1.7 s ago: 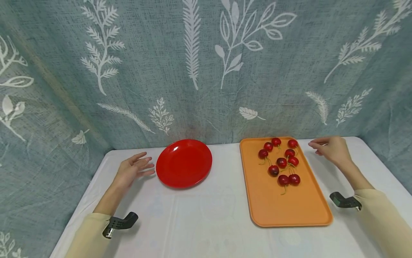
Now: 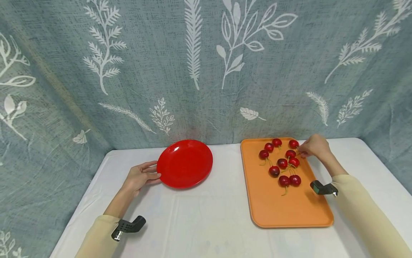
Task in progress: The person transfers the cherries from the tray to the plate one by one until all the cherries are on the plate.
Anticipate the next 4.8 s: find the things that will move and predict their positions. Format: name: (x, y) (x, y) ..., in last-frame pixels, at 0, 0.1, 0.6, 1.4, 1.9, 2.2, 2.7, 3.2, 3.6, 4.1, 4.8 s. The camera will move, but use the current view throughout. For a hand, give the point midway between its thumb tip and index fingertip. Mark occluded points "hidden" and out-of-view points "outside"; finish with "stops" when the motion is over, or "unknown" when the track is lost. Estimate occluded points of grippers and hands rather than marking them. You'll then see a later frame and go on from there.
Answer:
red cherry with stem: (294, 144) (294, 144) (293, 144) (284, 130) (273, 126) (264, 126) (243, 128) (218, 135) (207, 142) (191, 145) (184, 147)
right hand: (288, 151) (288, 150) (288, 150) (277, 135) (267, 131) (259, 131) (238, 134) (214, 141) (203, 148) (187, 150) (180, 152)

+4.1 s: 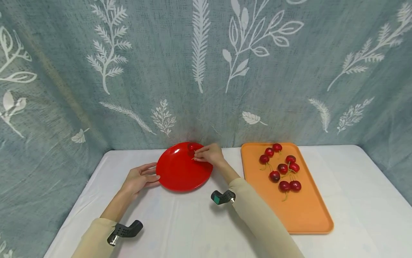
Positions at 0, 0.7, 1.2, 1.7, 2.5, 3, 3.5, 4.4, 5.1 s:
red cherry with stem: (192, 147) (184, 150) stops
right hand: (188, 153) (180, 155) (182, 154) (187, 147) (208, 143) (229, 139) (248, 137) (274, 145) (273, 153)

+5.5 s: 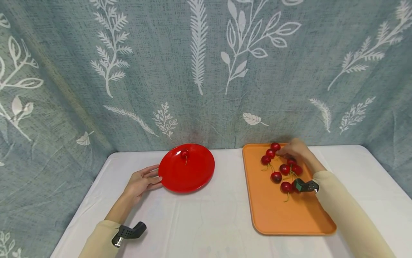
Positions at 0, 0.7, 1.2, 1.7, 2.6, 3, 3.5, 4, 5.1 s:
red cherry with stem: (276, 147) (275, 140) (259, 135) (243, 136) (208, 144) (200, 147) (194, 151) stops
right hand: (269, 154) (267, 146) (254, 141) (238, 142) (205, 150) (196, 153) (190, 156) (190, 156) (202, 147)

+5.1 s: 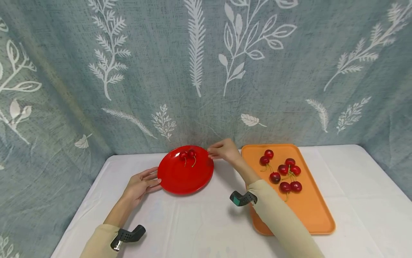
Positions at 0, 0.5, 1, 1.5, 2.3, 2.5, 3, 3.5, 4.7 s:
red cherry with stem: (265, 161) (265, 161) (265, 161) (265, 161) (265, 161) (265, 161) (262, 161) (259, 158) (227, 149)
right hand: (201, 148) (218, 148) (233, 151) (249, 157) (258, 163) (257, 164) (256, 166) (254, 162) (223, 154)

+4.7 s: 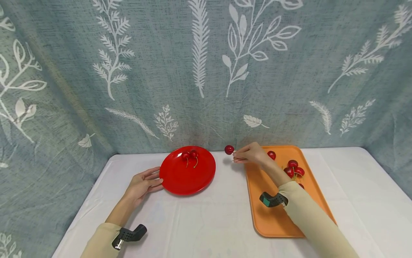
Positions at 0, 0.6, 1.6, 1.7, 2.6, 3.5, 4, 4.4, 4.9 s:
red cherry with stem: (229, 150) (211, 154) (198, 157) stops
right hand: (225, 154) (208, 159) (196, 161) (196, 161) (205, 155) (237, 149) (252, 154) (261, 160) (260, 160)

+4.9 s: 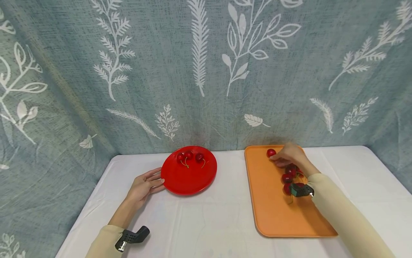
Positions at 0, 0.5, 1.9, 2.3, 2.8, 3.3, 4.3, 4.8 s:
red cherry with stem: (271, 153) (269, 154) (254, 147) (242, 146) (228, 143) (214, 147) (193, 157) (191, 159)
right hand: (262, 159) (261, 159) (250, 151) (239, 151) (225, 150) (212, 152) (190, 161) (187, 163)

